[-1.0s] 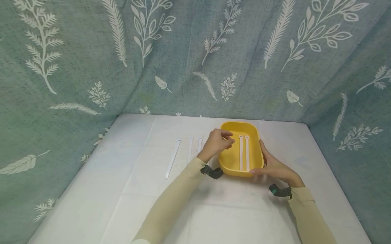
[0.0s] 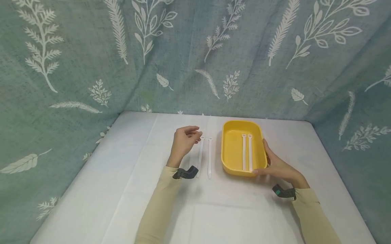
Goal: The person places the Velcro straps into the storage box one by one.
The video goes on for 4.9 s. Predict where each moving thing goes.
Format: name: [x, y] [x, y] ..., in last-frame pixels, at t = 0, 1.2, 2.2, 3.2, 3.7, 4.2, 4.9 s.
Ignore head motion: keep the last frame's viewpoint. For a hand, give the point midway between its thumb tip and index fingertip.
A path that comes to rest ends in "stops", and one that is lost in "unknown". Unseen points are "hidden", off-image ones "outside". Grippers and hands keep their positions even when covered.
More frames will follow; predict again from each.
white Velcro strap: [200, 157] [200, 157] [200, 157] [198, 151] [198, 150] [198, 148] [199, 145]
left hand: [193, 130] [187, 139] [193, 148] [195, 149] [195, 148] [195, 145] [196, 142]

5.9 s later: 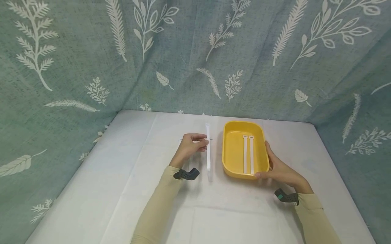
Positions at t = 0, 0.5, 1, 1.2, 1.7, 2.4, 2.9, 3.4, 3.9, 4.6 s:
white Velcro strap: [208, 147] [213, 145] [219, 141] [221, 139] [228, 139] [238, 141] [242, 144] [243, 148] [244, 151] [243, 154]
left hand: [200, 139] [204, 136] [211, 132] [213, 132] [220, 131] [230, 133] [234, 137] [235, 140] [235, 143] [234, 149]

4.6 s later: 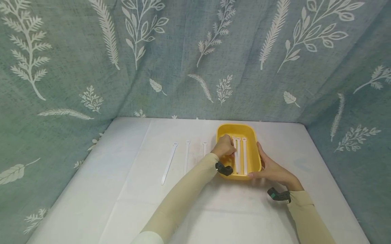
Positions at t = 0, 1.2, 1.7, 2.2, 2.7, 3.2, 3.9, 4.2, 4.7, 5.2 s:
left hand: [227, 151] [227, 153] [227, 152] [228, 154] [230, 148] [214, 139] [181, 135] [172, 135] [164, 139] [163, 145]

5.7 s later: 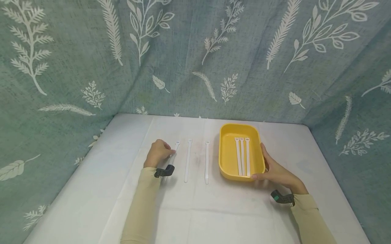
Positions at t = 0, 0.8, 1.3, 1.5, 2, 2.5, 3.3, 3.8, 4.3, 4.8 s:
white Velcro strap: [172, 160] [172, 160] [173, 161] [173, 161] [174, 161] [174, 160] [180, 152] [186, 148] [194, 145] [202, 138]
left hand: [165, 151] [166, 154] [166, 155] [167, 155] [168, 153] [168, 149] [173, 143] [179, 139] [186, 135] [193, 130]

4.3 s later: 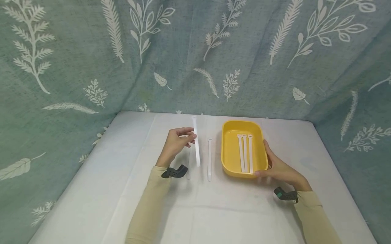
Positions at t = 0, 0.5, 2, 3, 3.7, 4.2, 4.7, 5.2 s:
white Velcro strap: [196, 142] [204, 135] [230, 135] [237, 141] [239, 148] [240, 153] stops
left hand: [188, 132] [195, 127] [221, 126] [228, 133] [230, 142] [229, 145] stops

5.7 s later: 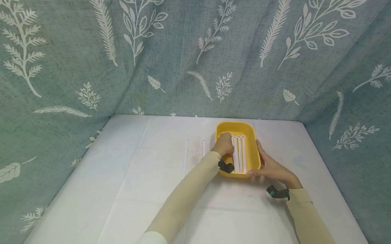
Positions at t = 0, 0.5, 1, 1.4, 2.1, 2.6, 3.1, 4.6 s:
left hand: [224, 149] [220, 138] [192, 131] [179, 136] [177, 147] [179, 152] stops

